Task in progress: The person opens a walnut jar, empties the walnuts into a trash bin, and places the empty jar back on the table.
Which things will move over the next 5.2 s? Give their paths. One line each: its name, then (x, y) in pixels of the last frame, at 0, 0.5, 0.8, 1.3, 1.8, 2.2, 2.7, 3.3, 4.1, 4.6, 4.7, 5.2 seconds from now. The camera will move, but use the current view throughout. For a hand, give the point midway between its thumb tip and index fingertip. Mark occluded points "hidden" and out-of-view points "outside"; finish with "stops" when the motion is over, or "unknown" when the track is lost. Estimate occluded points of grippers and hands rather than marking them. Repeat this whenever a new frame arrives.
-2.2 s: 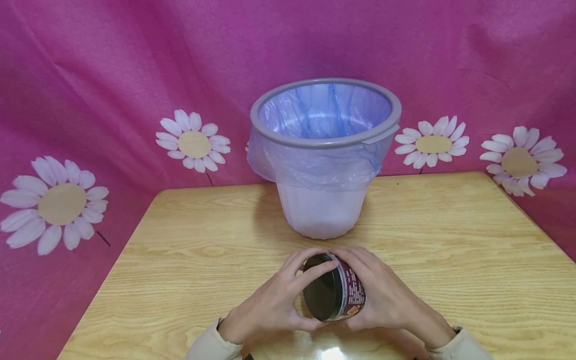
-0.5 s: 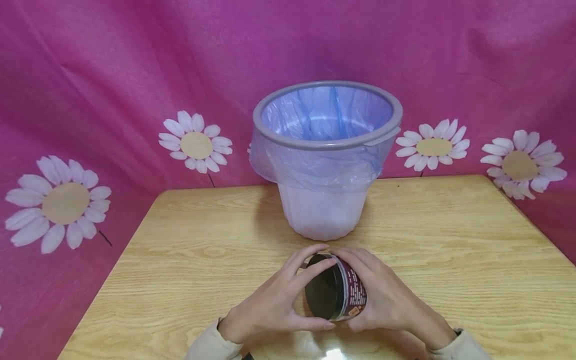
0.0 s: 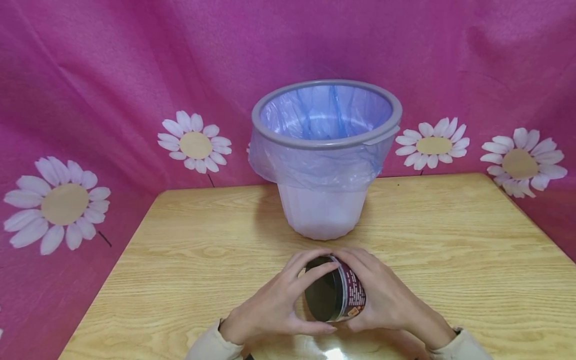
left hand: (337, 291) (336, 283) (334, 272) (335, 273) (330, 267) (331, 268) (327, 263) (339, 278) (338, 287) stops

